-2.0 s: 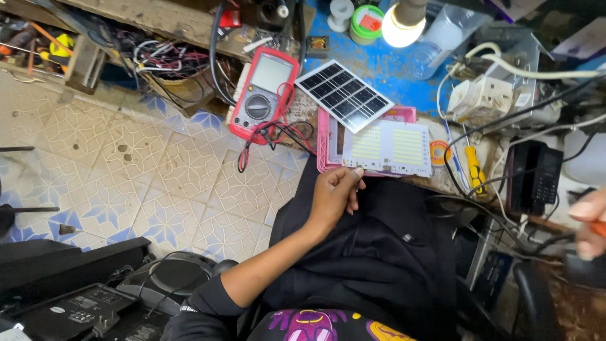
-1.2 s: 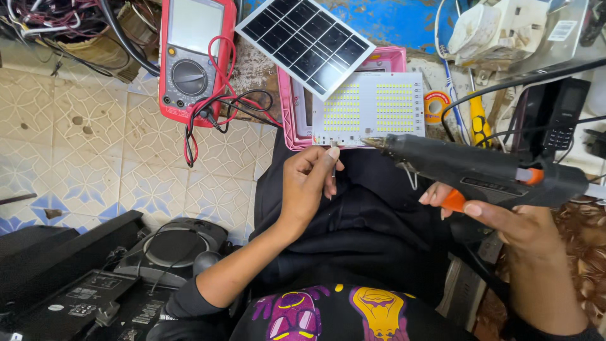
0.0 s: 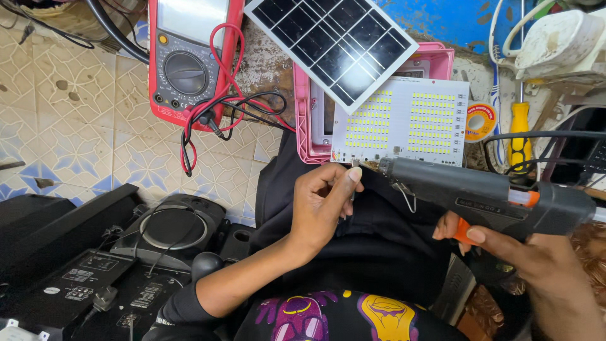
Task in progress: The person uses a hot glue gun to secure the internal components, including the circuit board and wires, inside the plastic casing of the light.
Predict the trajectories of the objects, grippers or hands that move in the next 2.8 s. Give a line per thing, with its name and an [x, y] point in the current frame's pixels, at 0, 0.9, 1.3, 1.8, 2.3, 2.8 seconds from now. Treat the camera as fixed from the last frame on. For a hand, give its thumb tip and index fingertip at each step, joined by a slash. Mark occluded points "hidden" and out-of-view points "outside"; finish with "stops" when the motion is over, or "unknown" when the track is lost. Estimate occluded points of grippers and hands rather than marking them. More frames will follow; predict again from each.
right hand: [470, 231]/[454, 236] [467, 234]/[459, 248] [474, 245]/[463, 218] [476, 246]/[470, 215] [471, 238]/[466, 254] [473, 241]/[472, 255]

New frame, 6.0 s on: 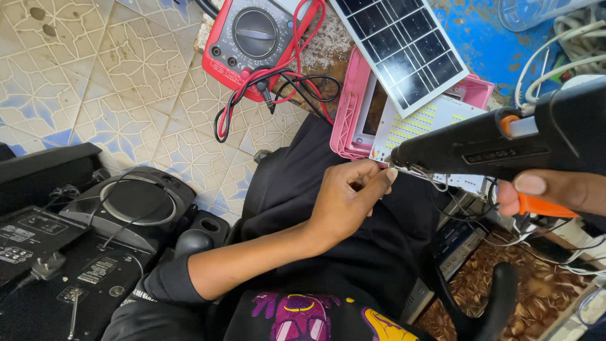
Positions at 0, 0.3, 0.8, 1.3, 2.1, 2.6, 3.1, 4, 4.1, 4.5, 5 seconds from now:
black hot glue gun with orange trigger and glue stick: [511, 144] [513, 146] [513, 147] [513, 151] [514, 152] [514, 153] [513, 155] [510, 157] stops
right hand: [587, 186]/[562, 197] [519, 186]/[500, 188] [517, 190]/[506, 203] [518, 196]/[511, 212] [520, 199]/[517, 217] [517, 195]/[517, 219] [584, 200]/[589, 224] [513, 202]/[536, 229] [512, 201]/[538, 230] unknown

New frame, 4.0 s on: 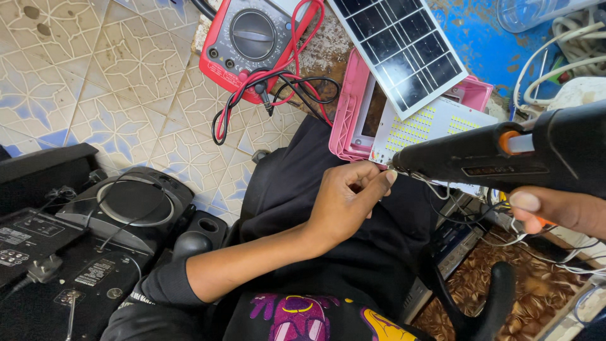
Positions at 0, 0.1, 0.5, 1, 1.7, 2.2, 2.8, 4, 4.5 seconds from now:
black hot glue gun with orange trigger and glue stick: [509, 157] [508, 157] [507, 158] [505, 158] [504, 159] [509, 162] [560, 197] [504, 229] [491, 228]

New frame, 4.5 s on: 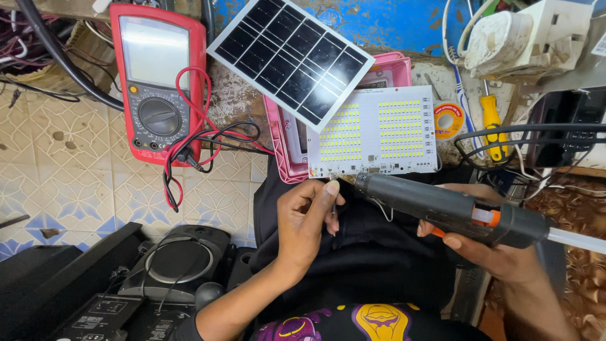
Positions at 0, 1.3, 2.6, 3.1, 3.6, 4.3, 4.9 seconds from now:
black hot glue gun with orange trigger and glue stick: [453, 211] [456, 211] hidden hidden [566, 143] [503, 175] [469, 145]
right hand: [451, 246]/[443, 195] [449, 245]/[445, 193] [570, 235]/[561, 231] unknown

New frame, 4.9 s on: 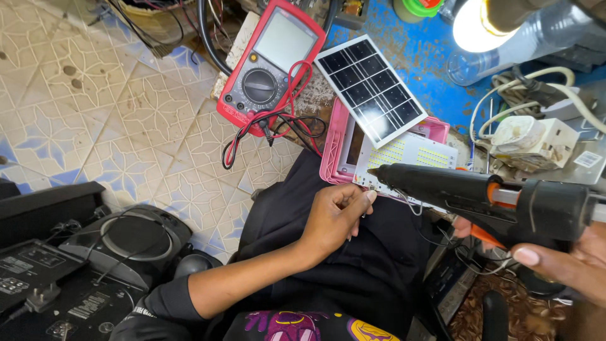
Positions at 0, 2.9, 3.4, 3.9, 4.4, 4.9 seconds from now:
left hand: [375, 199]/[367, 222] [383, 199]/[374, 224] [384, 201]/[373, 224] [385, 198]/[375, 220] [383, 196]/[377, 213] [382, 194]/[375, 213]

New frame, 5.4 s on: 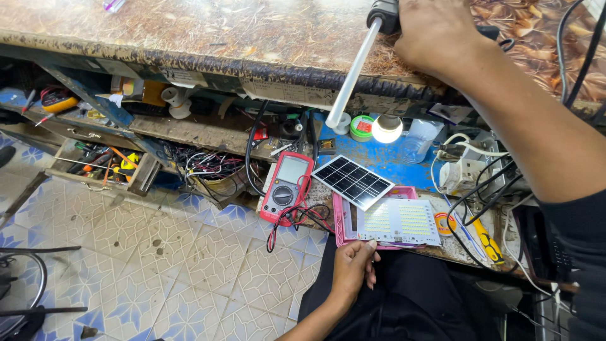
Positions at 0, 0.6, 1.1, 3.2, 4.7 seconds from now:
black hot glue gun with orange trigger and glue stick: [388, 13] [396, 49] [358, 126] stops
right hand: [406, 46]/[405, 15] [427, 69]/[429, 59] [459, 272]/[441, 260] outside [390, 202]/[378, 207]

